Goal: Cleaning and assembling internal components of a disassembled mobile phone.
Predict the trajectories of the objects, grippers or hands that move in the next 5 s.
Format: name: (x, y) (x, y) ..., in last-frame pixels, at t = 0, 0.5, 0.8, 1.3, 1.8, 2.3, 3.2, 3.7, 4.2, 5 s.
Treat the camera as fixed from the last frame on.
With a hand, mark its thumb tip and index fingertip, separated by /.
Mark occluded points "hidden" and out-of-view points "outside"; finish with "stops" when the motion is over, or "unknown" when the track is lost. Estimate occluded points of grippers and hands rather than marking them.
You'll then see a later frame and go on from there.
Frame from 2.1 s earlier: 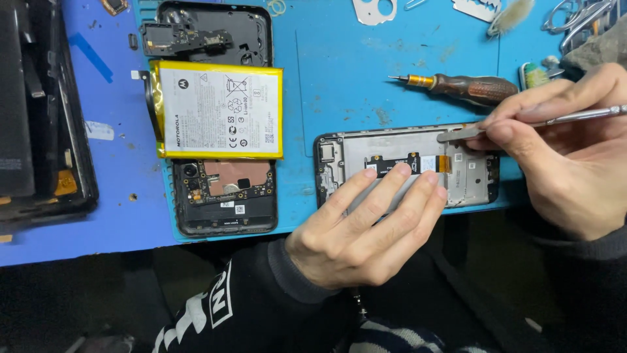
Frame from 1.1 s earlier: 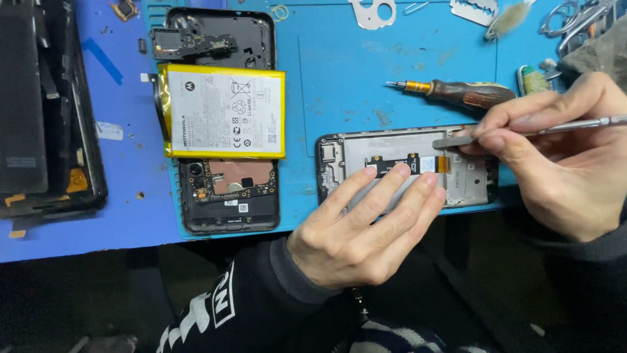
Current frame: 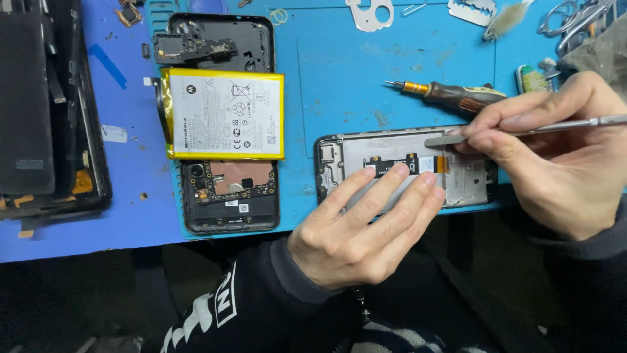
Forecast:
flat metal scraper tool: (534, 130) (543, 160) (550, 155) (534, 152) (539, 150) (562, 171) (557, 165) (555, 165) (552, 164) (566, 163)
left hand: (410, 211)/(433, 190) (408, 214)/(430, 192) (410, 212)/(429, 192) (417, 213)/(436, 191) (409, 215)/(432, 192) (427, 230)/(425, 216) (416, 225)/(414, 210) (425, 224)/(416, 210) (417, 224)/(415, 212) (419, 223)/(418, 212)
right hand: (485, 128)/(528, 118) (494, 146)/(510, 149) (512, 137)/(531, 143) (489, 136)/(532, 135) (493, 135)/(541, 130) (521, 158)/(555, 148) (511, 142)/(525, 148) (513, 145)/(523, 150) (495, 151)/(542, 143) (500, 147)/(539, 144)

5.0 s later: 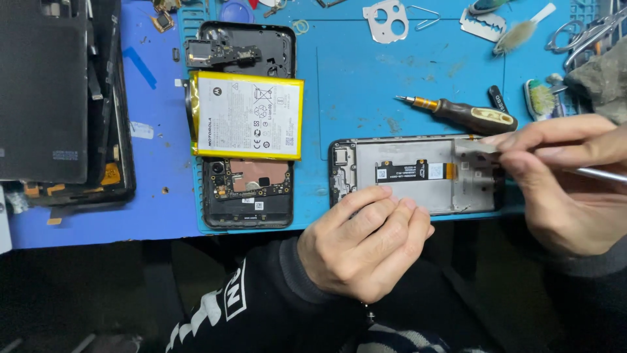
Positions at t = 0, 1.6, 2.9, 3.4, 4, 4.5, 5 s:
flat metal scraper tool: (563, 167) (601, 65) stops
grey cleaning cloth: (602, 83) (602, 83) outside (554, 154) (417, 278) (305, 255) (185, 283)
left hand: (422, 220)/(422, 209) (305, 245)/(270, 263) (339, 253)/(325, 250) (353, 278)/(337, 273) outside outside outside
right hand: (501, 152)/(538, 149) outside outside unknown

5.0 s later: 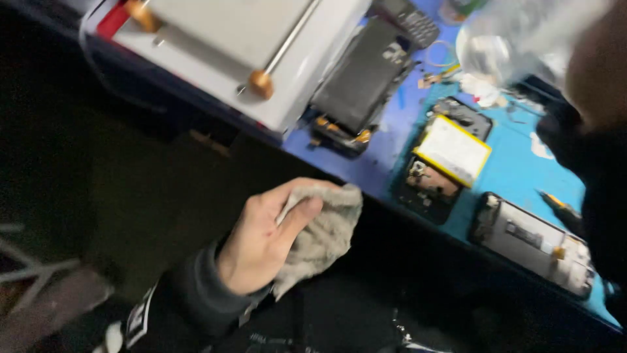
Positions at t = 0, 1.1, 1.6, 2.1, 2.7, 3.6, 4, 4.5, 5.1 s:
grey cleaning cloth: (318, 233) (312, 219) (318, 251) (358, 249) (519, 256) (611, 282) (541, 235) (528, 232) (525, 236)
clear spray bottle: (509, 41) (404, 287) (440, 145) outside hidden hidden hidden hidden hidden
left hand: (317, 201)/(336, 194) (294, 206)/(324, 176) (332, 230)/(349, 221) (387, 227)/(406, 213) (574, 239)/(583, 222) (526, 290)/(546, 285) (514, 264)/(535, 249) stops
right hand: (494, 97)/(465, 57) (404, 273)/(375, 266) unknown

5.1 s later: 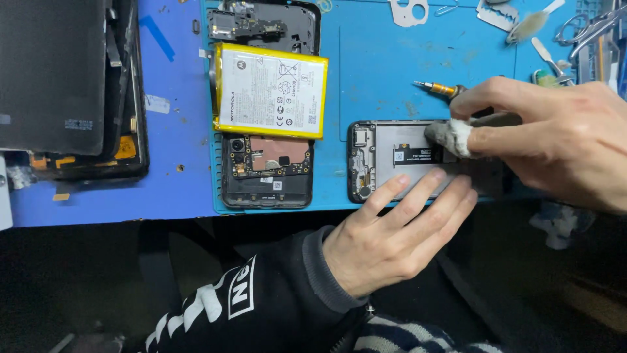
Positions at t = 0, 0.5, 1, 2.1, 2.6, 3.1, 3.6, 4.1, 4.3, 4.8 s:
grey cleaning cloth: (458, 136) (454, 135) (459, 135) (441, 138) (456, 138) (466, 137) (464, 137) (449, 140) (437, 138) (433, 137)
right hand: (505, 145)/(469, 138) (497, 140)/(464, 136) (503, 141)/(465, 135) (502, 146)/(462, 141) (493, 141)/(460, 139) (495, 146)/(458, 139) (501, 141)/(462, 141) (487, 148)/(443, 140) (485, 146)/(446, 140) (489, 145)/(450, 137)

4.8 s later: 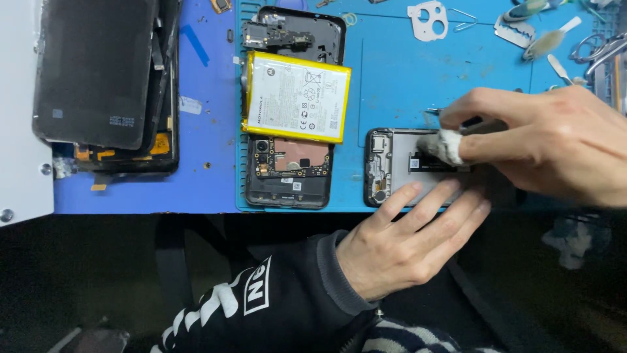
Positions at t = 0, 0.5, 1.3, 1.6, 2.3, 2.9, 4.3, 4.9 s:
grey cleaning cloth: (447, 146) (455, 147) (457, 146) (449, 142) (474, 148) (444, 142) (447, 133) (445, 130)
left hand: (452, 237)/(481, 204) (452, 237)/(482, 204) (452, 237)/(481, 204) (450, 237)/(481, 204) (453, 237)/(482, 204) (461, 238)/(490, 208) (461, 230)/(493, 198) (458, 228)/(492, 194)
right hand: (501, 156)/(463, 146) (509, 154)/(466, 148) (505, 157)/(473, 146) (502, 150)/(466, 144) (516, 152)/(482, 149) (507, 170)/(467, 155) (505, 161)/(460, 141) (503, 154)/(461, 138)

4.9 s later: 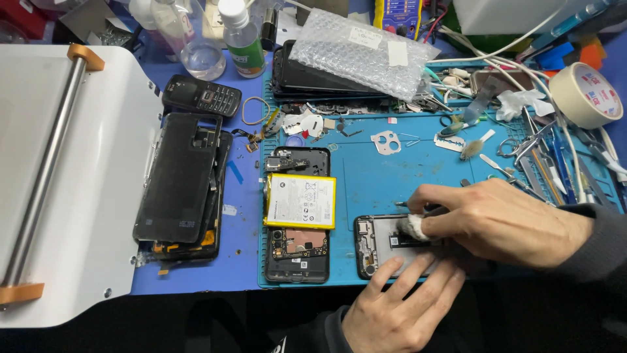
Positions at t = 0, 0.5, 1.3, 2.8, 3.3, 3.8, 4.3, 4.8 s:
grey cleaning cloth: (413, 227) (414, 230) (420, 225) (413, 233) (415, 243) (422, 243) (435, 246) (435, 244)
left hand: (439, 305)/(455, 271) (438, 304)/(453, 271) (437, 305)/(451, 270) (435, 314)/(452, 276) (427, 314)/(443, 281) (426, 315)/(441, 284) stops
right hand: (461, 241)/(426, 232) (462, 242)/(427, 233) (466, 240)/(428, 230) (462, 248)/(421, 235) (464, 257)/(422, 241) (466, 250)/(429, 244) (467, 251)/(439, 246) (462, 250)/(435, 246)

